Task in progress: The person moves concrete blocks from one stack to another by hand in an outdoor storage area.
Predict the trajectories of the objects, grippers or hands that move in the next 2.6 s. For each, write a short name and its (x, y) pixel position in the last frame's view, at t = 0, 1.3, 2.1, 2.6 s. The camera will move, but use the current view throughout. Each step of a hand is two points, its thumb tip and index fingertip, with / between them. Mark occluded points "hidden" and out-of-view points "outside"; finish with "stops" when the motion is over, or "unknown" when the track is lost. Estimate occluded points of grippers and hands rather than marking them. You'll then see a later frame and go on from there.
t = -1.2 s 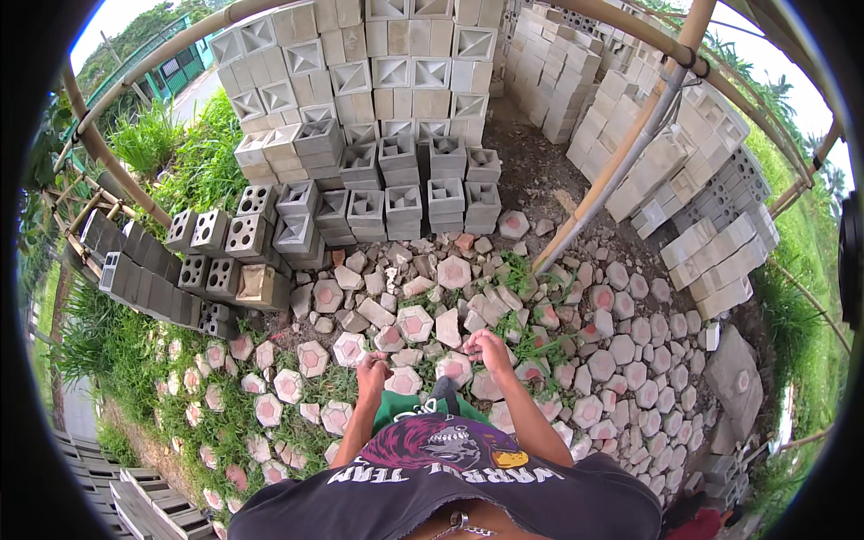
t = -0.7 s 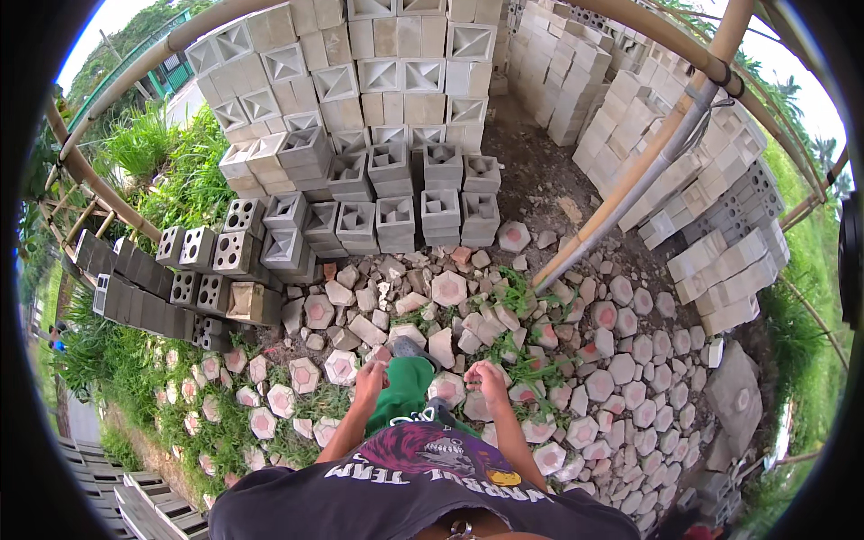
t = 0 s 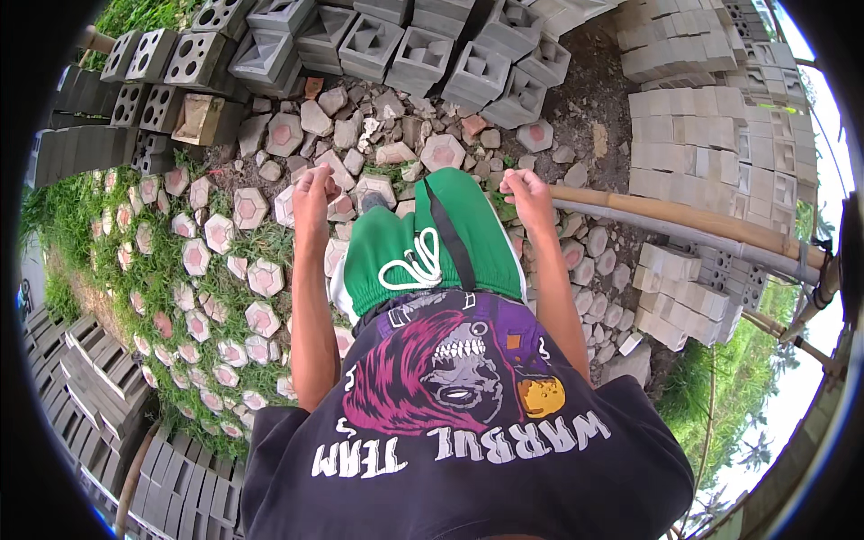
gray square patterned concrete block: (481, 70) (487, 59) (482, 63) (449, 81)
left hand: (327, 164)/(333, 178) (461, 77)/(446, 64) (463, 84)/(456, 79) (448, 109)/(425, 116)
right hand: (509, 170)/(504, 181) (490, 84)/(501, 88) (496, 92)/(499, 90) (483, 104)/(480, 98)

